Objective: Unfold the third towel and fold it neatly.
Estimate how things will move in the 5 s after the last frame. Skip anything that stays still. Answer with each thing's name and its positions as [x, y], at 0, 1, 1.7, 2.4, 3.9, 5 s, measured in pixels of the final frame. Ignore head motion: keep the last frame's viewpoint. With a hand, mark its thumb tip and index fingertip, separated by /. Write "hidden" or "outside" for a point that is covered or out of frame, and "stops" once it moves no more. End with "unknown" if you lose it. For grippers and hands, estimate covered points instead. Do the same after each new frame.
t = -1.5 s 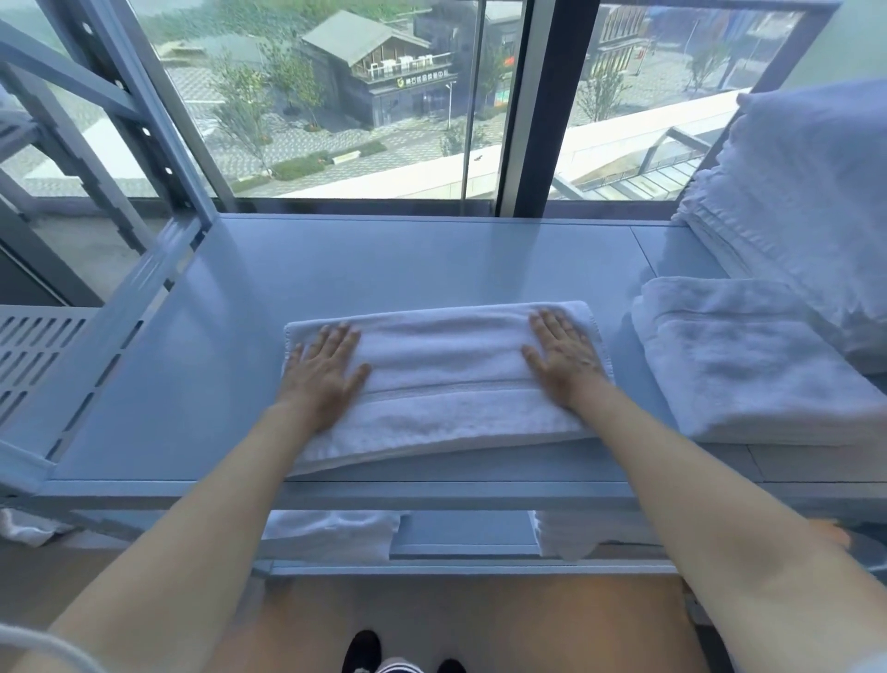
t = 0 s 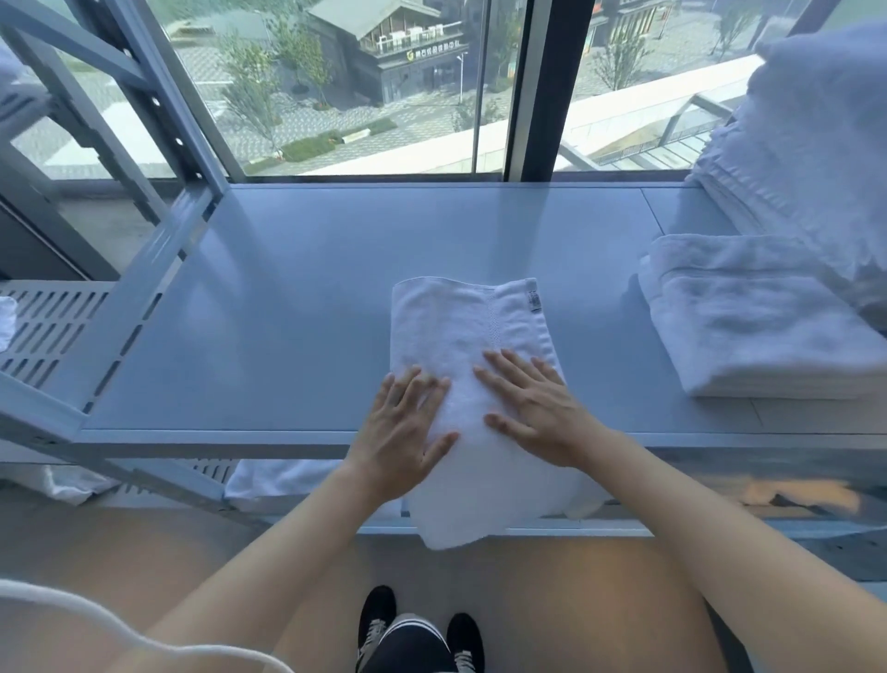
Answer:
white hand towel: [474, 409] [469, 421] outside [481, 527] [464, 361] [494, 334]
left hand: [454, 427]/[440, 378] [395, 494]/[424, 455] outside [401, 499]/[419, 480] [416, 419]/[425, 373] [400, 375]/[450, 341]
right hand: [486, 413]/[478, 363] [530, 488]/[503, 447] outside [571, 489]/[523, 457] [440, 425]/[461, 382] [574, 386]/[537, 360]

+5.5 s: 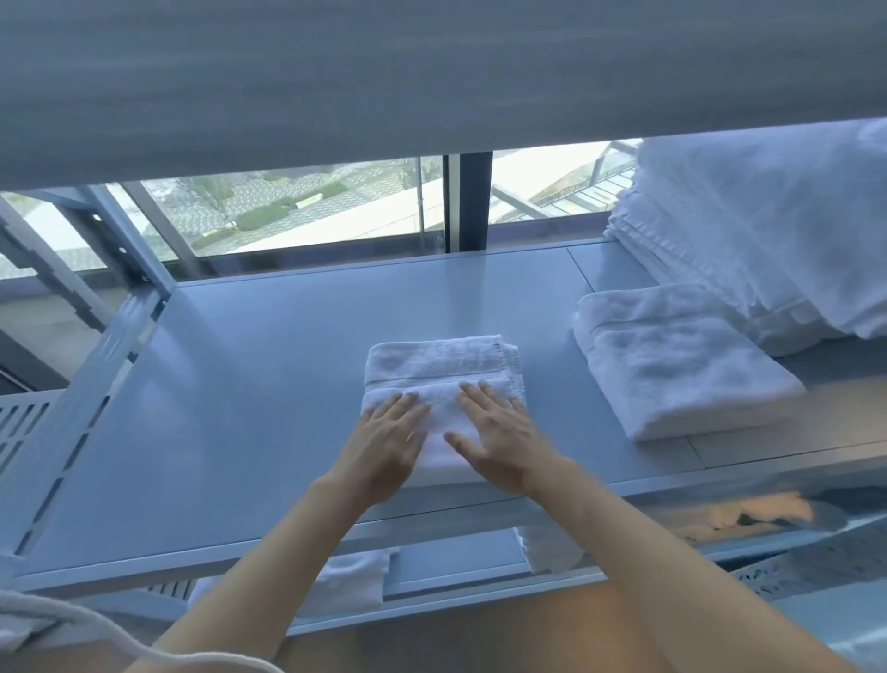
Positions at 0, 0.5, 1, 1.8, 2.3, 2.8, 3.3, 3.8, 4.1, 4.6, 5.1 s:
white hand towel: [443, 405] [441, 400] [503, 397] [375, 428] [296, 452] [303, 449] [350, 366] [518, 336] [506, 371] [507, 371] [484, 397]
stack of folded white towels: [682, 361] [682, 361] [671, 359] [545, 374] [532, 384] [532, 384] [532, 384] [532, 384] [532, 384] [521, 457] [498, 491]
left hand: [423, 427]/[426, 403] [428, 429]/[415, 385] [493, 425]/[479, 382] [354, 464]/[347, 415] [262, 480]/[253, 441] [252, 461]/[233, 433] [298, 377]/[274, 340] [464, 341]/[446, 304] [467, 382]/[444, 356] [486, 381]/[442, 349] [474, 408]/[430, 368]
right hand: [449, 435]/[459, 391] [479, 389]/[484, 356] [642, 373]/[652, 346] [498, 398]/[509, 364] [348, 432]/[385, 406] [337, 427]/[372, 404] [385, 333]/[401, 297] [552, 311]/[567, 277] [545, 355]/[567, 332] [534, 364]/[551, 343] [505, 399]/[525, 356]

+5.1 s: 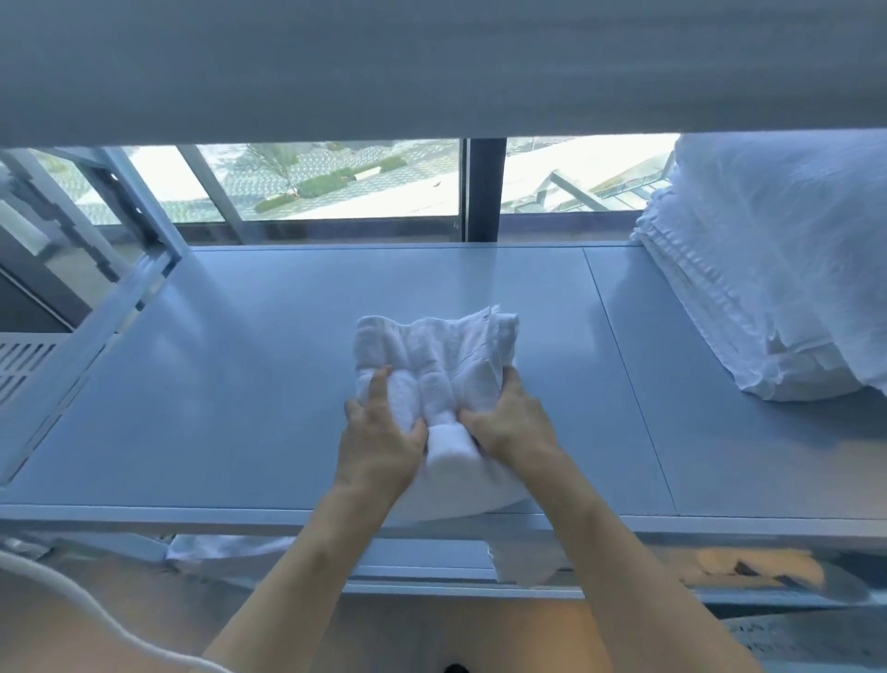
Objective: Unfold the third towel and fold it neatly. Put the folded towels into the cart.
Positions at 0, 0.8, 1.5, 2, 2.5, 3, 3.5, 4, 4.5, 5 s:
white hand towel: [438, 402] [361, 458] [257, 463] outside outside outside outside hidden hidden hidden
stack of folded white towels: [450, 500] [395, 547] [326, 568] outside outside outside outside hidden hidden hidden
left hand: [424, 413]/[386, 365] [316, 474]/[288, 428] [244, 487]/[153, 432] outside outside unknown
right hand: [457, 408]/[494, 365] [401, 457]/[427, 418] [305, 438]/[352, 366] outside outside outside outside unknown

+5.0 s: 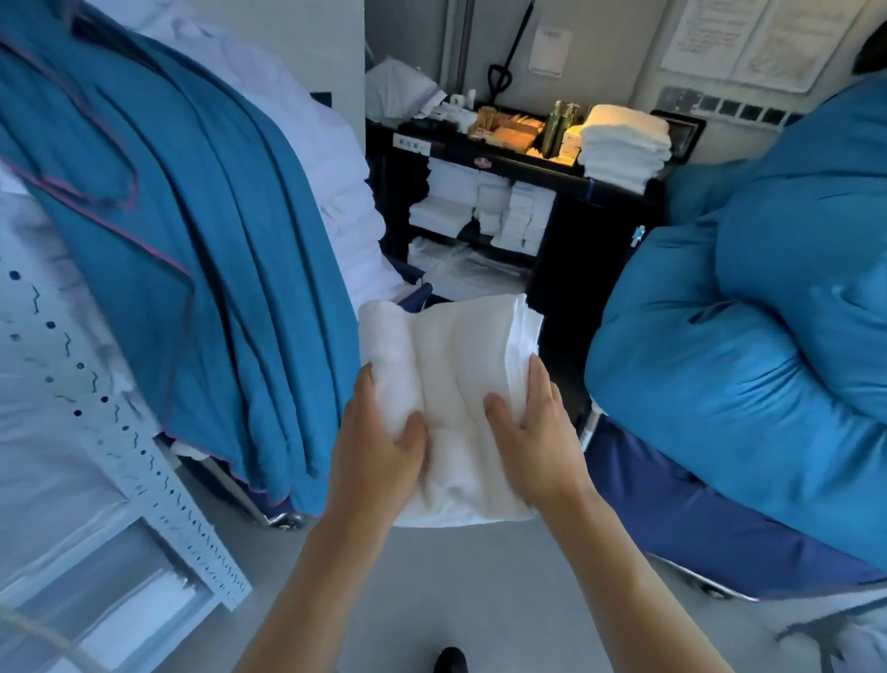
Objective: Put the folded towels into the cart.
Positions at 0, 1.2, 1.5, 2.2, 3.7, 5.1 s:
white hand towel: [452, 405] [562, 286] [554, 265] [512, 202] [451, 205] [439, 209]
stack of folded white towels: [463, 513] [561, 328] [548, 295] [511, 227] [460, 216] [440, 223]
left hand: [413, 409]/[376, 361] [555, 264]/[542, 241] [541, 239]/[530, 220] [497, 181]/[489, 166] [443, 185]/[430, 177] [430, 195]/[419, 190]
right hand: [498, 396]/[519, 358] [602, 263]/[622, 252] [581, 237]/[597, 231] [529, 175]/[541, 169] [462, 183]/[467, 179] [452, 199]/[464, 202]

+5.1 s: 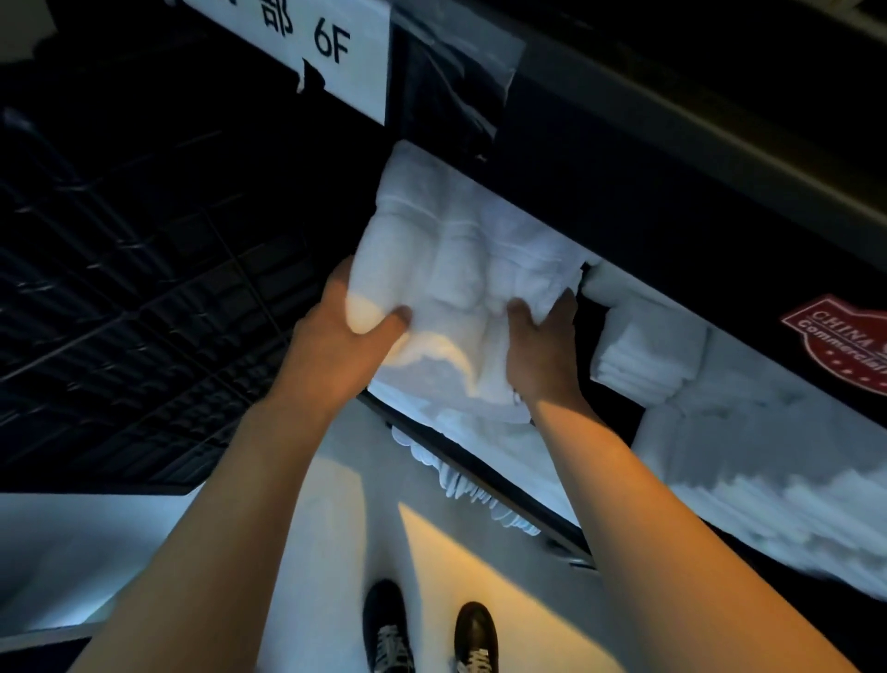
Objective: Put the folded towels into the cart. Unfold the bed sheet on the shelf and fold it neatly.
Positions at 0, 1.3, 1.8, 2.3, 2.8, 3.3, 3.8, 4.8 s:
white hand towel: [457, 284] [457, 263] [463, 250] [458, 258] [465, 273] [465, 273] hidden hidden
stack of folded white towels: [446, 382] [440, 352] [440, 352] [440, 352] [440, 352] [440, 352] hidden hidden
left hand: [406, 308]/[361, 250] [424, 255]/[407, 216] [403, 265]/[401, 222] [407, 278]/[402, 231] [366, 293]/[362, 242] outside unknown
right hand: [519, 295]/[565, 288] [449, 314]/[468, 253] [469, 294]/[498, 250] [471, 277]/[499, 233] [482, 342]/[501, 285] [40, 590]/[80, 385] unknown

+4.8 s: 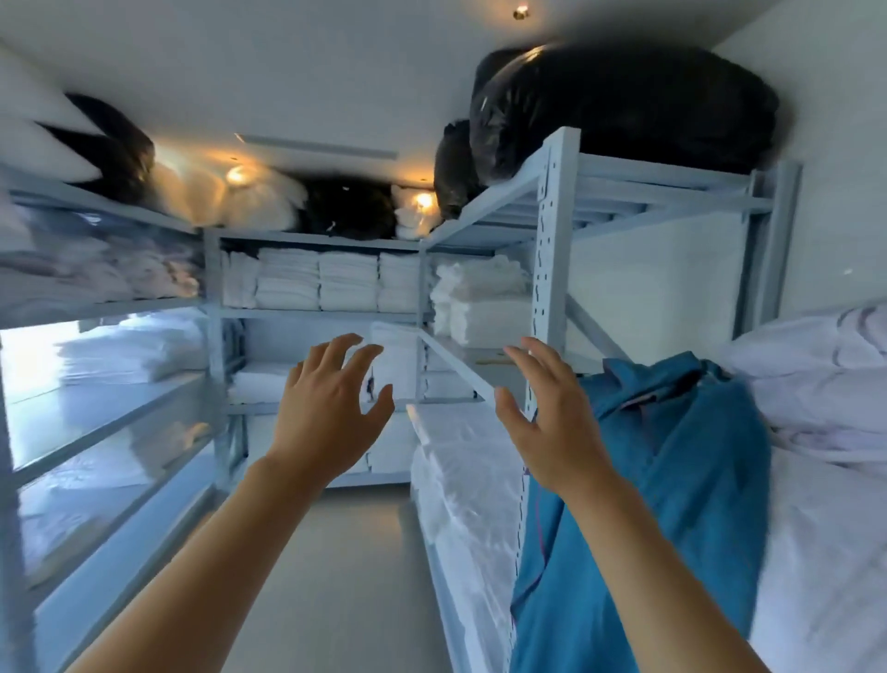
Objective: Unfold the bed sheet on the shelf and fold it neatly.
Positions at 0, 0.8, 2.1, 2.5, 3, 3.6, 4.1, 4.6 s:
left hand: [388, 388]/[376, 350] [338, 351]/[328, 332] [283, 350]/[280, 341] [283, 359]/[281, 353] [311, 355]/[310, 350] [357, 353]/[359, 351] [375, 351]/[378, 350] [392, 371]/[396, 371]
right hand: [501, 388]/[509, 348] [427, 349]/[431, 331] [327, 345]/[332, 335] [324, 355]/[329, 348] [341, 351]/[345, 346] [379, 354]/[386, 350] [390, 359]/[397, 356] [404, 378]/[411, 378]

